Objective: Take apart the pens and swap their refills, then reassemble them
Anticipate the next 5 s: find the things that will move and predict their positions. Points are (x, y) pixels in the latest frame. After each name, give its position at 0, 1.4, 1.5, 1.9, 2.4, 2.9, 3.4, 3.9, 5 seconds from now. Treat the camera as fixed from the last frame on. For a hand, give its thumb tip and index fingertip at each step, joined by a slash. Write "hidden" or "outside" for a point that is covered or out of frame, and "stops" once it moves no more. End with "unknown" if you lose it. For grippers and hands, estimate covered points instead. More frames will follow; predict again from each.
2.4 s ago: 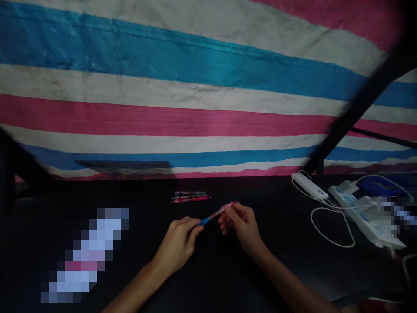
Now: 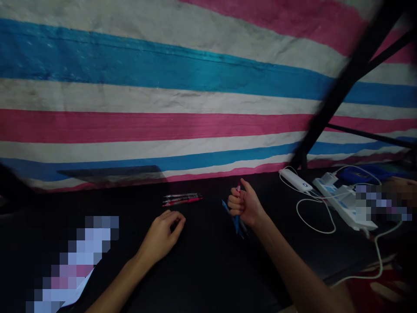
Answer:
blue pen with pink top: (238, 211) (230, 221) (230, 222) (227, 214) (222, 203) stops
pink pen: (184, 202) (185, 208) (185, 207) (197, 201) (194, 210) (193, 217) (194, 219) (193, 230) (197, 212)
left hand: (185, 220)/(186, 223) (173, 214)/(177, 213) (173, 214)/(177, 212) (186, 216)/(191, 211) (192, 222)/(194, 212) (185, 220)/(185, 216) (184, 223)/(189, 216) (189, 224)/(181, 233) (177, 217)/(184, 211)
right hand: (240, 180)/(240, 196) (224, 212)/(226, 197) (224, 212)/(226, 196) (206, 218)/(204, 210) (203, 221)/(202, 217) (206, 217)/(205, 222) (204, 216)/(204, 229) (199, 224)/(201, 237) (211, 209)/(209, 217)

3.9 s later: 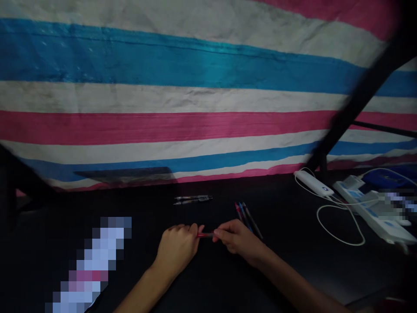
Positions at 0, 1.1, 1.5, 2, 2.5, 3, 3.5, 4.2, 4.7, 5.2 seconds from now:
pink pen: (206, 235) (210, 216) (208, 220) (210, 216) (209, 214) (209, 214) (209, 215) (209, 212) (207, 207) (205, 206)
left hand: (201, 229)/(193, 237) (191, 221)/(197, 215) (191, 220)/(187, 237) (195, 221)/(194, 214) (191, 217)/(193, 212) (192, 217)/(192, 212) (192, 217)/(193, 212) (191, 213)/(192, 216) (188, 214)/(188, 209) (187, 213)/(187, 207)
right hand: (214, 230)/(215, 243) (225, 214)/(223, 222) (225, 218)/(221, 220) (227, 214)/(222, 213) (228, 208)/(221, 215) (225, 214)/(223, 217) (227, 211)/(225, 210) (228, 215)/(230, 210) (238, 202)/(238, 197) (241, 198)/(242, 195)

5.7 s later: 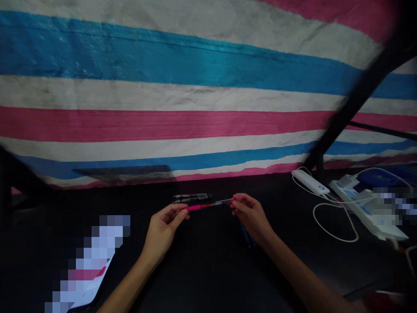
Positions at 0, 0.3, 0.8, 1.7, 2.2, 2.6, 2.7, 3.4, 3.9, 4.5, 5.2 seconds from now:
pink pen: (207, 205) (208, 211) (208, 214) (208, 215) (207, 215) (206, 216) (206, 214) (208, 220) (207, 222) (212, 227) (215, 218)
left hand: (188, 212)/(187, 208) (192, 215)/(192, 211) (190, 216)/(191, 211) (191, 215)/(192, 210) (191, 215)/(191, 211) (191, 215)/(191, 212) (191, 215)/(192, 212) (194, 219)/(196, 232) (195, 224)/(193, 235) (191, 229)/(199, 232) (208, 229)/(203, 242)
right hand: (234, 203)/(234, 198) (225, 213)/(226, 209) (225, 213)/(224, 202) (221, 223)/(221, 208) (223, 216)/(225, 225) (224, 216)/(224, 221) (222, 220)/(221, 210) (222, 223)/(217, 215) (221, 220)/(219, 223) (226, 215)/(227, 233) (228, 210)/(223, 211)

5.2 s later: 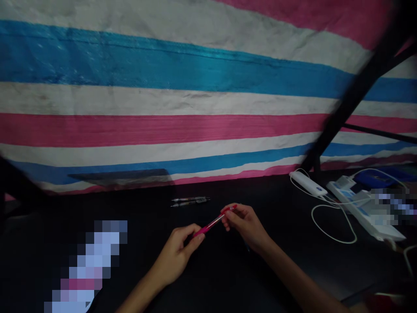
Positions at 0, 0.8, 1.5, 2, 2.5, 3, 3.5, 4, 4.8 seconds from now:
pink pen: (213, 222) (259, 212) (259, 229) (261, 228) (263, 224) (262, 217) (257, 224) stops
gray pen: (190, 203) (190, 203) (190, 203) (190, 203) (190, 203) (190, 203) (193, 208) (199, 210) (215, 205)
left hand: (206, 233)/(202, 246) (203, 234)/(206, 239) (202, 235)/(204, 240) (197, 231)/(200, 235) (189, 224)/(193, 215) (181, 219)/(184, 210) (179, 218)/(183, 212) (186, 220)/(186, 217) (203, 228)/(202, 219)
right hand: (226, 213)/(221, 214) (258, 186)/(254, 194) (253, 194)/(258, 208) (256, 193)/(261, 208) (261, 187)/(259, 203) (254, 203)/(251, 202) (246, 204)/(246, 206) (241, 204)/(238, 205) (221, 221)/(217, 224)

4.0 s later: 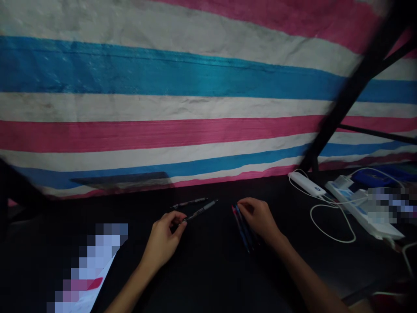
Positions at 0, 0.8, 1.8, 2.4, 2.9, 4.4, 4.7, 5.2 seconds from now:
gray pen: (199, 211) (215, 206) (209, 235) (203, 240) (207, 219) stops
left hand: (186, 221)/(187, 218) (203, 229)/(202, 220) (199, 238)/(202, 233) (196, 236)/(193, 244) (186, 223)/(190, 222) (192, 220)/(191, 216) stops
right hand: (241, 205)/(237, 206) (221, 222)/(217, 225) (215, 230)/(217, 247) (210, 245)/(207, 247) (224, 220)/(219, 214) (225, 213)/(224, 227) (225, 214)/(225, 220) (225, 216)/(224, 216)

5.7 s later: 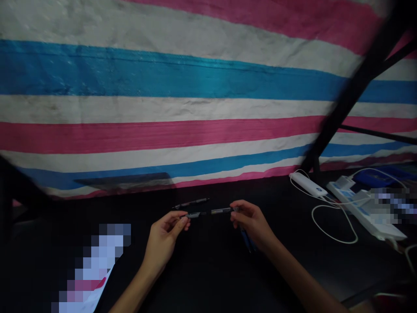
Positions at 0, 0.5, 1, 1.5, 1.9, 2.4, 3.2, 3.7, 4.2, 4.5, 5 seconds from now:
gray pen: (207, 213) (205, 208) (206, 210) (210, 220) (206, 215) (207, 219) (208, 222) (211, 226) (214, 225) (211, 223) (216, 228)
left hand: (189, 219)/(188, 214) (183, 216)/(182, 210) (186, 218)/(185, 212) (196, 226)/(196, 222) (188, 221)/(188, 216) (190, 221)/(190, 218) (192, 222)/(193, 218) (194, 228)/(195, 225) (201, 233)/(198, 252) (198, 231)/(193, 246) (201, 239)/(205, 239)
right hand: (232, 214)/(231, 207) (241, 204)/(240, 199) (238, 207)/(236, 201) (229, 213)/(230, 220) (228, 221)/(227, 205) (227, 218)/(228, 226) (227, 218)/(226, 229) (230, 220)/(233, 227) (231, 220)/(227, 215) (230, 215)/(226, 215) (231, 212)/(236, 220)

